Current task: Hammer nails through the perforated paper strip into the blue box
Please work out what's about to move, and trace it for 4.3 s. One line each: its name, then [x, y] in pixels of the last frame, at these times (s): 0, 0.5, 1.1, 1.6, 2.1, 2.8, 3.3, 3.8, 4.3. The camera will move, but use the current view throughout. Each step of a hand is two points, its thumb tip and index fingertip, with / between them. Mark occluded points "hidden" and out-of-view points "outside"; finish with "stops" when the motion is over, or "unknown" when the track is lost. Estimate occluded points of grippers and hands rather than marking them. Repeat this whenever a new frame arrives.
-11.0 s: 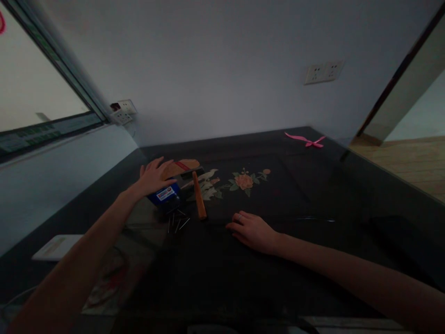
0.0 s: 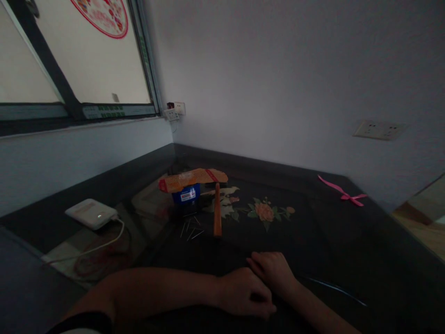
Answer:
wooden-handled hammer: [217, 208] [217, 208] [218, 209] [227, 210] [284, 243] [325, 291] [335, 299] [333, 296] [331, 296]
blue box with perforated paper strip: [187, 188] [188, 189] [190, 188] [188, 189] [190, 187] [256, 221] [265, 232] [260, 231] [260, 231]
bunch of loose nails: [191, 229] [191, 229] [191, 229] [191, 229] [191, 229] [191, 229] [192, 231] [192, 232] [200, 256]
left hand: [273, 317]/[263, 321] [202, 180]/[197, 163] [194, 194]/[190, 171] [193, 193]/[189, 172] [194, 192]/[189, 171] [259, 238]/[268, 200] [271, 249]/[274, 203] [200, 228]/[205, 214] [215, 262]/[229, 244]
right hand: [250, 259]/[254, 267] [239, 239]/[242, 240] [213, 201]/[217, 196] [220, 207]/[224, 201] [275, 239]/[277, 232] [313, 261]/[306, 250] [319, 266]/[318, 270] [317, 266]/[320, 272] [317, 266]/[320, 273]

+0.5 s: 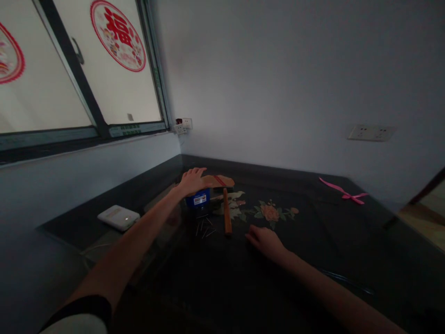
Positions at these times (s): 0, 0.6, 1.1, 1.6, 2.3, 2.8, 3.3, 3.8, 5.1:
wooden-handled hammer: [227, 210] [227, 210] [235, 211] [289, 237] [329, 278] [338, 285] stops
blue box with perforated paper strip: [200, 193] [200, 193] [199, 194] [200, 193] [263, 218] [271, 228] [267, 227] stops
bunch of loose nails: [204, 228] [204, 228] [204, 228] [204, 228] [204, 228] [205, 230] [206, 232] [215, 251] [252, 268]
left hand: [212, 184]/[207, 170] [205, 197]/[200, 177] [203, 197]/[199, 179] [204, 196]/[199, 178] [265, 232]/[271, 199] [277, 240]/[277, 201] [212, 227]/[216, 215] [228, 255]/[239, 240] [263, 278]/[273, 275]
right hand: [248, 236]/[251, 237] [222, 204]/[225, 199] [229, 208]/[231, 203] [280, 235]/[283, 229] [316, 253]/[310, 244] [322, 257]/[322, 262] stops

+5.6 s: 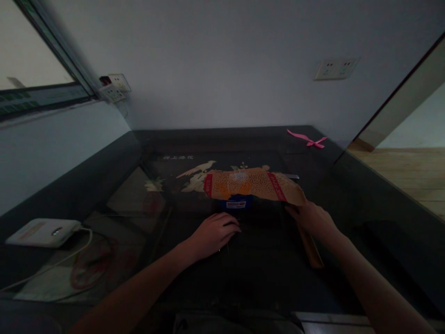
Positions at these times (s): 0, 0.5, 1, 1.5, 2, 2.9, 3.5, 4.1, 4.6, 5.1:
wooden-handled hammer: [303, 225] [303, 226] [304, 225] [303, 226] [303, 225] [303, 226] [303, 227] [303, 227] [304, 228] [319, 223]
steel nail: hidden hidden hidden hidden hidden hidden [227, 221] [219, 174] [222, 177] [223, 176]
left hand: [232, 234]/[240, 233] [227, 229]/[235, 227] [231, 237]/[235, 235] [232, 231]/[232, 232] [232, 230]/[234, 231] [231, 226]/[232, 225] [225, 221]/[224, 222] [218, 173]/[216, 171] [222, 173]/[220, 172] [222, 175]/[222, 174]
right hand: [288, 207]/[292, 210] [288, 208]/[293, 209] [287, 208]/[293, 210] [287, 208]/[292, 211] [283, 209]/[291, 211] [286, 209]/[291, 210] [286, 209]/[289, 209] [287, 209]/[289, 208] [292, 214]/[291, 209] [304, 208]/[301, 201]

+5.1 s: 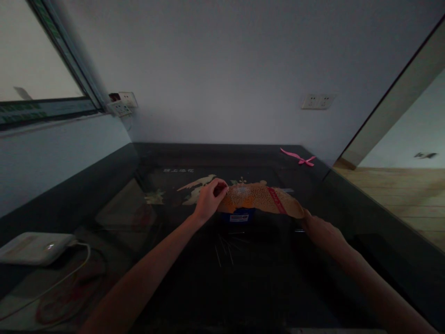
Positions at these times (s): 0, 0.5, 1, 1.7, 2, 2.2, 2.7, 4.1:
wooden-handled hammer: [316, 237] [323, 194] [274, 193] [267, 194] [266, 194] [266, 200] [267, 196] [282, 205]
left hand: [227, 189]/[227, 188] [227, 189]/[227, 189] [227, 189]/[227, 190] [226, 189]/[227, 190] [227, 188]/[227, 190] [227, 189]/[227, 191] [227, 190]/[228, 191] [228, 188]/[228, 178]
right hand: [302, 222]/[298, 214] [312, 199]/[313, 190] [273, 208]/[266, 194] [266, 209]/[257, 194] [266, 210]/[255, 195] [266, 213]/[254, 199] [267, 211]/[256, 196] [277, 218]/[272, 200]

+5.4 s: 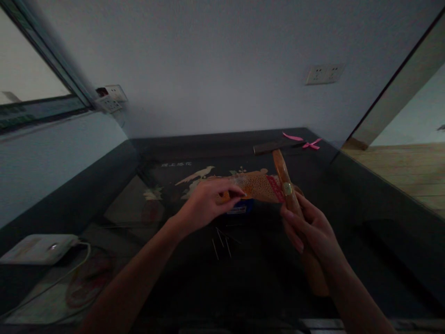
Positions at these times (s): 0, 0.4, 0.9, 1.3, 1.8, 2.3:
wooden-handled hammer: [291, 199] [285, 199] [278, 200] [271, 182] [267, 192] [266, 186]
steel nail: [245, 197] [226, 178] [226, 180] stops
left hand: [238, 199]/[243, 196] [225, 176]/[224, 174] [226, 180]/[226, 179] stops
right hand: [280, 208]/[277, 194] [278, 213]/[275, 198] [270, 214]/[267, 196] [268, 204]/[256, 183] [264, 211]/[249, 188] [265, 209]/[248, 185]

